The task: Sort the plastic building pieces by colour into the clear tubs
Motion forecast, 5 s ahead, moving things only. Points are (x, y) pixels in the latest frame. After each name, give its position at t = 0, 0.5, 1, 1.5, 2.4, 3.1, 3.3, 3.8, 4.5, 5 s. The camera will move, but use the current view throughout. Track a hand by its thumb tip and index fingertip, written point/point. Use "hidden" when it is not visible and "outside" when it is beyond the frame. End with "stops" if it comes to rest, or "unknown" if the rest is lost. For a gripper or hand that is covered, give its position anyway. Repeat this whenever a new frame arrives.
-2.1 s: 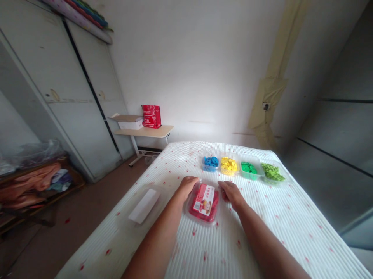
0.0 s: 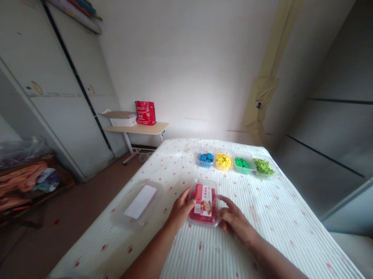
clear lidded tub of red pieces: (203, 203) (204, 203) (203, 202) (254, 209) (308, 228) (276, 216) (268, 214) stops
left hand: (196, 199)/(195, 187) (196, 200)/(192, 188) (197, 198)/(192, 187) (195, 197)/(192, 187) (199, 200)/(196, 191) (266, 223)/(257, 228) (260, 219)/(253, 225) (257, 223)/(254, 226) (249, 204)/(246, 209) (249, 206)/(249, 209)
right hand: (220, 213)/(217, 198) (219, 214)/(216, 199) (216, 211)/(216, 199) (274, 218)/(267, 207) (337, 237)/(325, 231) (293, 225)/(290, 221) (285, 220)/(282, 216) (284, 220)/(282, 216) (287, 215)/(282, 219) (285, 214)/(285, 222)

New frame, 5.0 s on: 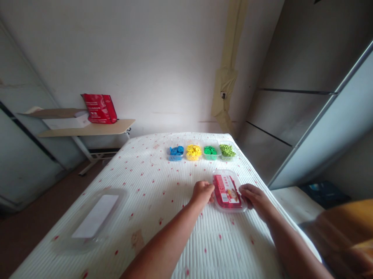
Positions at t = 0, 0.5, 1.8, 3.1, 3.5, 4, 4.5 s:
clear lidded tub of red pieces: (227, 191) (227, 191) (218, 185) (207, 186) stops
left hand: (214, 189)/(213, 191) (214, 187)/(212, 192) (212, 194)/(209, 201) (200, 197)/(191, 204) (197, 194)/(194, 203) stops
right hand: (239, 188)/(240, 194) (240, 188)/(239, 193) (234, 196)/(235, 199) (221, 194)/(222, 197) (221, 195)/(222, 198) (221, 196)/(223, 197) (222, 194)/(224, 193)

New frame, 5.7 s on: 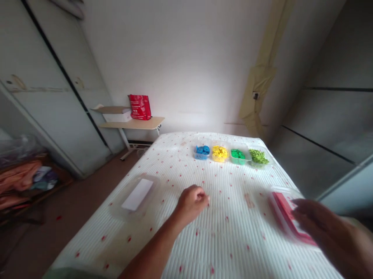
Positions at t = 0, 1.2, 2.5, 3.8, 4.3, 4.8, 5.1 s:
clear tub of blue pieces: (202, 152) (199, 157) (197, 186) (196, 183) stops
clear plastic lid with label: (138, 194) (139, 192) (142, 193) (142, 191) (142, 190) (144, 190) (144, 187)
left hand: (206, 196)/(203, 201) (141, 202)/(133, 188) (146, 202)/(137, 187) (143, 196)/(139, 183) (146, 200)/(140, 183) (145, 200)/(140, 181) (144, 195)/(140, 177)

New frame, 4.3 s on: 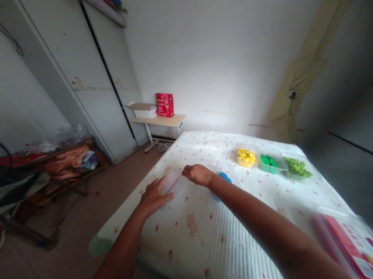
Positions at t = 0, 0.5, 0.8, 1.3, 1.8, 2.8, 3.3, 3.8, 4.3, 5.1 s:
clear tub of blue pieces: (223, 184) (223, 184) (223, 184) (223, 184) (223, 184) (223, 184) (225, 187) (241, 200) stops
clear plastic lid with label: (169, 184) (170, 184) (171, 181) (173, 182) (211, 167) (222, 182) (222, 183) (239, 196) stops
left hand: (171, 194)/(166, 177) (171, 193)/(166, 175) (171, 189)/(167, 171) (170, 185)/(168, 171) (199, 166)/(202, 170) (210, 167)/(211, 169) (215, 168)/(213, 168) (231, 177)/(229, 175) stops
right hand: (186, 177)/(185, 178) (193, 170)/(188, 171) (195, 170)/(187, 164) (185, 171)/(182, 169) (223, 149)/(221, 143) (228, 164)/(224, 163) (230, 167)/(230, 170) (249, 175)/(250, 181) (248, 178)/(251, 181) (281, 163)/(281, 160)

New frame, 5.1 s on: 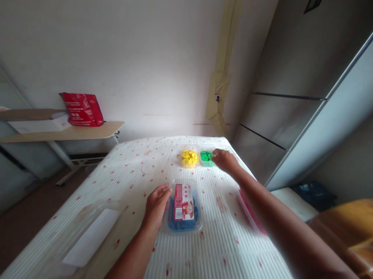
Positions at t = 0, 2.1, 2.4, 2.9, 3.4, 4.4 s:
clear tub of blue pieces: (183, 212) (187, 214) (187, 214) (184, 214) (187, 223) (186, 217)
clear tub of yellow pieces: (189, 158) (138, 171) stops
clear tub of dark green pieces: (206, 158) (161, 167) stops
clear plastic lid with label: (184, 203) (187, 205) (187, 205) (184, 207) (187, 214) (186, 208)
left hand: (173, 189)/(170, 185) (133, 171)/(136, 165) (137, 165)/(134, 167) (170, 188)/(170, 193) (177, 187)/(174, 194) (173, 188)/(169, 195)
right hand: (213, 159)/(213, 156) (171, 162)/(179, 152) (182, 157)/(188, 156) (189, 182)/(190, 188) (189, 186)/(193, 192) (199, 200)/(198, 186)

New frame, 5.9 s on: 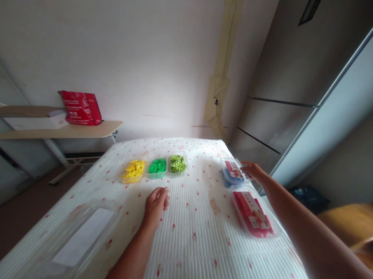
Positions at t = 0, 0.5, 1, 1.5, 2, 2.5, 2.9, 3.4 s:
clear tub of yellow pieces: (133, 171) (133, 171) (133, 171) (133, 171) (128, 172) (125, 197) (163, 216) (165, 217)
left hand: (169, 189)/(167, 196) (167, 190)/(167, 193) (156, 189)/(158, 192) (136, 185)/(138, 177) (127, 180)/(127, 180) (121, 218)/(124, 217) (162, 251)/(170, 242) (105, 244)/(92, 220)
right hand: (239, 169)/(239, 164) (231, 156)/(230, 152) (187, 164)/(188, 158) (172, 190)/(167, 186) (172, 194)/(167, 195) (173, 191)/(168, 192) (179, 198)/(180, 189) (182, 202)/(183, 192)

